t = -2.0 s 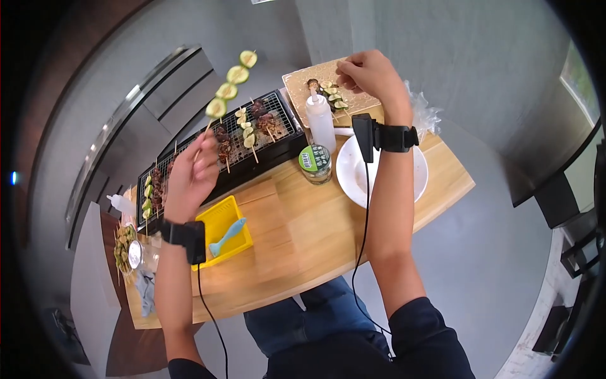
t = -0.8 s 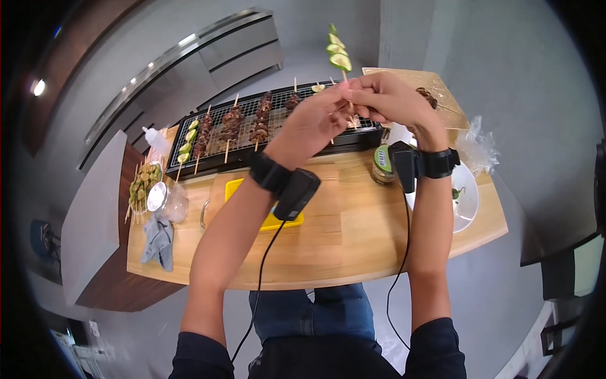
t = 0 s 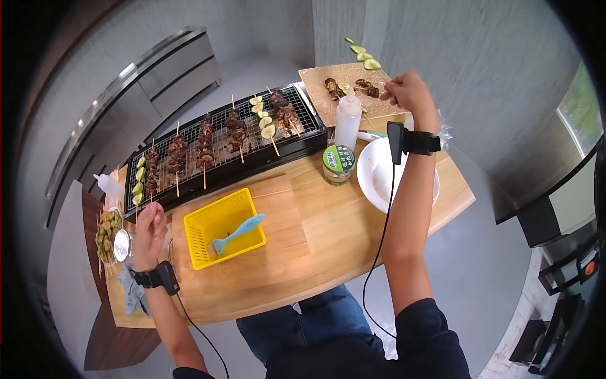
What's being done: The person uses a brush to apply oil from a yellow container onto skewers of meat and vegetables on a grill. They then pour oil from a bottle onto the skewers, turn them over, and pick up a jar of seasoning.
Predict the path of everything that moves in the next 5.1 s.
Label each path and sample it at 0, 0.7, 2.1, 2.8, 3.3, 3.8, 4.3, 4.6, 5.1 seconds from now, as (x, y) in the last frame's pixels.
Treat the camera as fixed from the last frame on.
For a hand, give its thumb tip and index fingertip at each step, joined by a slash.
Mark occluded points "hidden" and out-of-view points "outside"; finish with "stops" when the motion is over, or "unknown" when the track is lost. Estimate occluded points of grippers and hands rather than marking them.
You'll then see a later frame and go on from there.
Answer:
zucchini slice skewer: (365, 58) (366, 95) (351, 94) stops
zucchini slice skewer: (347, 90) (347, 90) (349, 92) (355, 43) (220, 63) (167, 133) (178, 158) (214, 197) (218, 204)
translucent squeeze bottle: (347, 120) (347, 120) (347, 120) (347, 120) (347, 120) (347, 120) (347, 120) (345, 121) (322, 87)
left hand: (151, 205)/(158, 207) (176, 210)/(182, 208) (178, 215)/(184, 215) (172, 212)/(178, 214) (171, 189)/(180, 191) (179, 181)/(197, 175) (154, 217)/(164, 219) (165, 231)/(173, 242) (171, 234)/(180, 244)
right hand: (386, 84)/(386, 91) (386, 113)/(386, 118) (366, 120)/(371, 125) (368, 75)/(367, 83) (239, 111)/(242, 120) (190, 197)/(196, 202) (343, 69)/(358, 49) (344, 126)/(352, 95) (315, 96)/(326, 74)

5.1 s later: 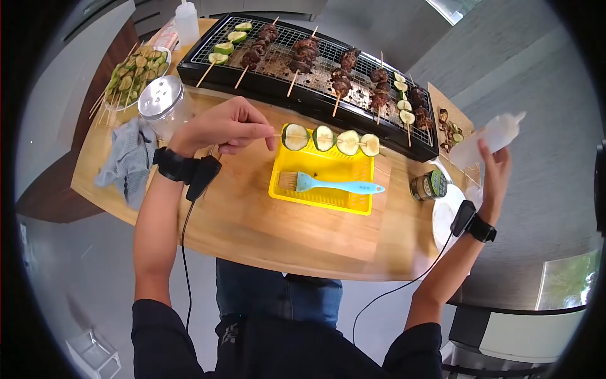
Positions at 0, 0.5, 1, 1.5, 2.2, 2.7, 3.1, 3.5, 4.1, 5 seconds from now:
translucent squeeze bottle: (486, 140) (393, 113) (401, 122) (407, 93) (383, 92) (384, 96) (389, 101) (391, 101) (404, 100) (404, 105)
left hand: (273, 134)/(267, 151) (276, 126)/(273, 137) (269, 120)/(268, 122) (266, 97)/(275, 98) (266, 102)/(269, 99) stops
right hand: (478, 141)/(485, 130) (404, 147)/(403, 98) (418, 152)/(417, 111) (430, 97)/(438, 77) (410, 91)/(422, 71) (410, 95)/(422, 70) (414, 99)/(422, 70) (416, 96)/(424, 70) (429, 94)/(437, 71) (426, 95)/(436, 70)

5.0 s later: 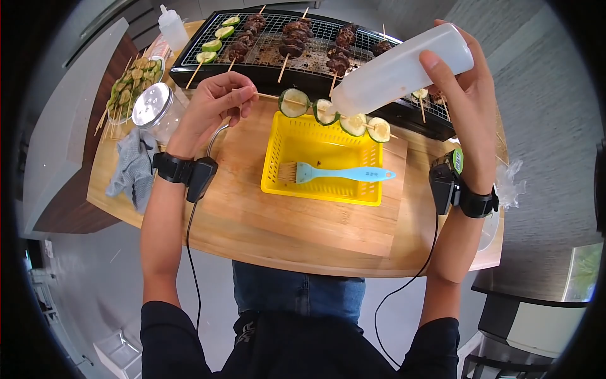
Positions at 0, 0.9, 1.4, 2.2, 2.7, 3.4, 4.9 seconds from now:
zucchini slice skewer: hidden (339, 116) (339, 116) (337, 116) (337, 115) (335, 116) (336, 100)
translucent squeeze bottle: (401, 71) (421, 69) (420, 73) (432, 80) (429, 78) (437, 75) (447, 60)
right hand: (424, 54)/(435, 27) (442, 51)/(452, 33) (441, 54)/(451, 34) (448, 57)/(463, 37) (440, 56)/(462, 38) (436, 63)/(465, 31) (464, 46)/(492, 32)

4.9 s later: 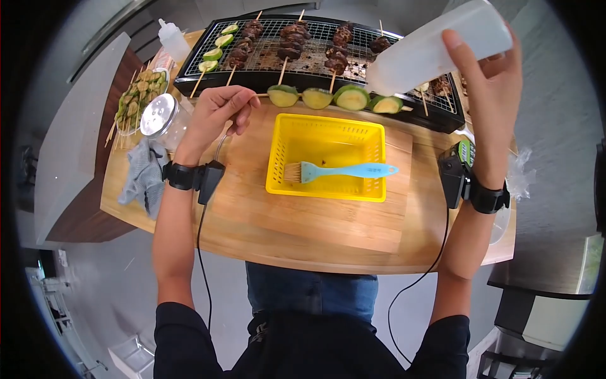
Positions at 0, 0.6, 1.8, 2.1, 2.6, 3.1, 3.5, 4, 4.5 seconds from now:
zucchini slice skewer: (334, 99) (332, 124) (331, 122) (332, 123) (331, 123) (331, 123) (330, 123) (321, 123) (329, 122)
translucent squeeze bottle: (437, 49) (435, 64) (430, 69) (430, 67) (420, 63) (408, 59) (387, 59) (455, 33) (525, 133)
left hand: (250, 92)/(256, 110) (254, 104)/(255, 123) (255, 104)/(257, 120) (256, 105)/(259, 120) unknown
right hand: (451, 32)/(481, 15) (440, 39)/(462, 13) (426, 48)/(448, 19) (429, 44)/(452, 17) (421, 41)/(447, 17) (418, 42)/(444, 16) (394, 52)/(426, 24) (491, 50)/(487, 48) (514, 133)/(512, 122)

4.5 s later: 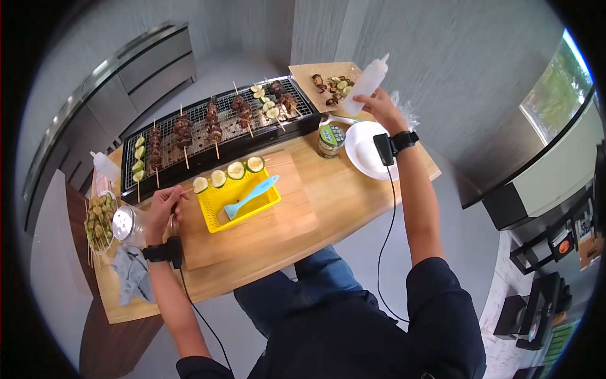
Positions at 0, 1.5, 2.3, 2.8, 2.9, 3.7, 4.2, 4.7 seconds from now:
zucchini slice skewer: (227, 174) (227, 177) (221, 155) (204, 133) (202, 130) stops
translucent squeeze bottle: (365, 87) (341, 103) stops
light blue basting brush: (249, 197) (249, 197) (239, 188) (217, 187) (218, 175) (226, 109) (212, 123) (210, 131)
left hand: (178, 187)/(185, 202) (184, 198)/(188, 210) (181, 190)/(190, 196) (180, 181)/(186, 187) (179, 180)/(186, 185) (179, 179)/(187, 182) stops
right hand: (355, 95)/(356, 87) (266, 148)/(267, 144) (245, 165)/(246, 158) (208, 180)/(208, 175) (210, 164)/(211, 161) (237, 96)/(230, 94) (223, 112)/(215, 109) (223, 116)/(217, 113)

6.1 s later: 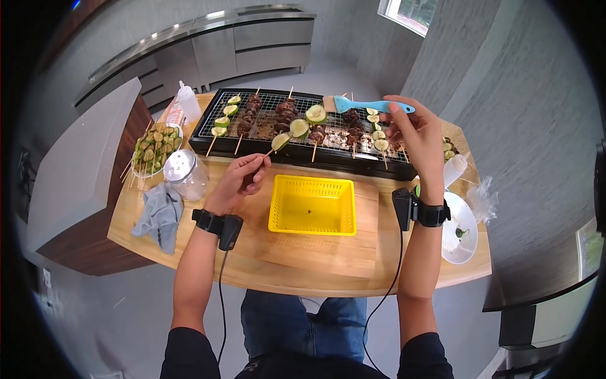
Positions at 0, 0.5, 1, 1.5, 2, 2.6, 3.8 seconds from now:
zucchini slice skewer: (307, 121) (304, 123) (308, 127) (297, 130) (283, 148) (257, 231) (136, 202)
light blue basting brush: (368, 105) (368, 102) (369, 101) (378, 100) (376, 171) (355, 176) (142, 188)
left hand: (259, 156)/(265, 165) (262, 160)/(269, 167) (260, 157)/(268, 169) (257, 156)/(266, 169) (249, 167)/(252, 184) (255, 184)/(252, 204) (124, 187)/(131, 185)
right hand: (393, 106)/(385, 101) (395, 103)/(386, 98) (398, 102)/(389, 97) (406, 100)/(397, 97) (400, 138)/(396, 143) (388, 158)/(380, 162) unknown

